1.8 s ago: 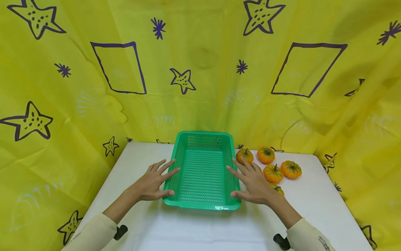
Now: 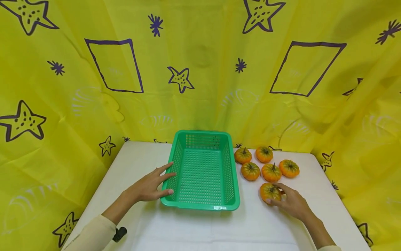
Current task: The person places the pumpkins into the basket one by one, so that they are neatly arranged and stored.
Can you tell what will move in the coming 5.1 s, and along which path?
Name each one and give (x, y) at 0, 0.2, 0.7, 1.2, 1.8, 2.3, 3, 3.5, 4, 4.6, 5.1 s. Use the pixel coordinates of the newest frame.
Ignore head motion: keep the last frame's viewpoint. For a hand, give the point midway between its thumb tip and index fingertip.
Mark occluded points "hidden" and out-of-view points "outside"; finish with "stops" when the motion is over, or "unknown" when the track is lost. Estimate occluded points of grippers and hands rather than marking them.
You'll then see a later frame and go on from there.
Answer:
small orange pumpkin: (270, 193) (270, 193) (270, 193) (268, 185) (259, 176) (251, 170) (242, 160) (236, 156) (229, 152) (219, 148) (215, 146)
right hand: (273, 192) (272, 193) (273, 192) (272, 184) (264, 174) (257, 167) (246, 159) (240, 155) (234, 150) (224, 146) (220, 144)

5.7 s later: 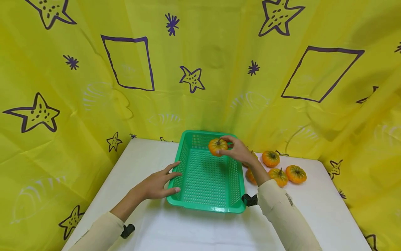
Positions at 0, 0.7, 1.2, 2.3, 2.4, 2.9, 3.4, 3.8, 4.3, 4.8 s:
small orange pumpkin: (218, 147) (211, 147) (204, 148) (203, 152) (204, 153) (204, 155) (201, 155) stops
right hand: (221, 145) (214, 146) (209, 147) (208, 150) (208, 151) (209, 154) (207, 155) (206, 154) (206, 154) (210, 148)

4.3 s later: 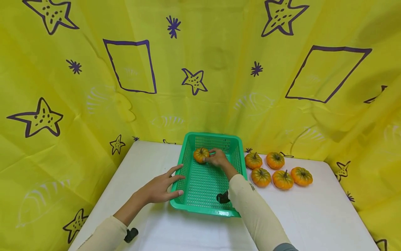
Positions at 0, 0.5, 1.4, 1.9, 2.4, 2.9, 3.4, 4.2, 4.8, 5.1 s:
right hand: (209, 156) (213, 149) (234, 144) (262, 151) (291, 158) (317, 169) (319, 176) (314, 181) (313, 177) (312, 177)

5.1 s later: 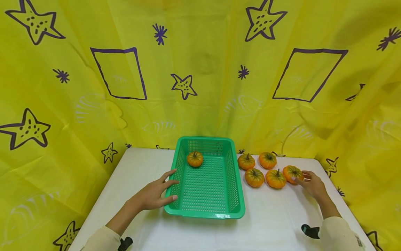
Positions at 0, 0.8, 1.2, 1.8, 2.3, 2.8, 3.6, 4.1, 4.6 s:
small orange pumpkin: (293, 174) (293, 175) (292, 176) (295, 176) (291, 164) (278, 153) (258, 151) (248, 151) (237, 152)
right hand: (303, 175) (302, 175) (301, 176) (304, 174) (298, 163) (286, 151) (265, 150) (255, 149) (243, 149)

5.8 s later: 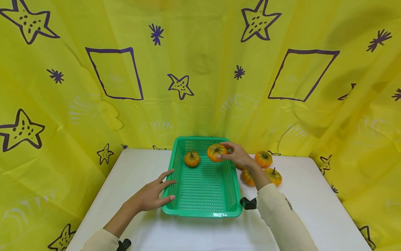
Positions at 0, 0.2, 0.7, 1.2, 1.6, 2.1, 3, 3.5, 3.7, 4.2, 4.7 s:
small orange pumpkin: (217, 153) (214, 154) (209, 157) (203, 160) (199, 164) (196, 171) (193, 174) stops
right hand: (222, 150) (219, 151) (213, 154) (207, 158) (202, 162) (200, 168) (197, 172) (197, 174) (197, 174) (197, 174) (206, 164)

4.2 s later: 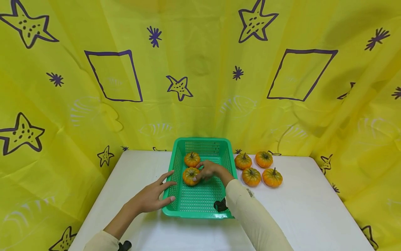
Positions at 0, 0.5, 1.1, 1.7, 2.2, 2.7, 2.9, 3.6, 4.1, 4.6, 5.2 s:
right hand: (197, 175) (205, 165) (225, 151) (258, 155) (276, 163) (278, 177) (278, 177) (279, 177) (277, 177) (277, 176) (278, 172)

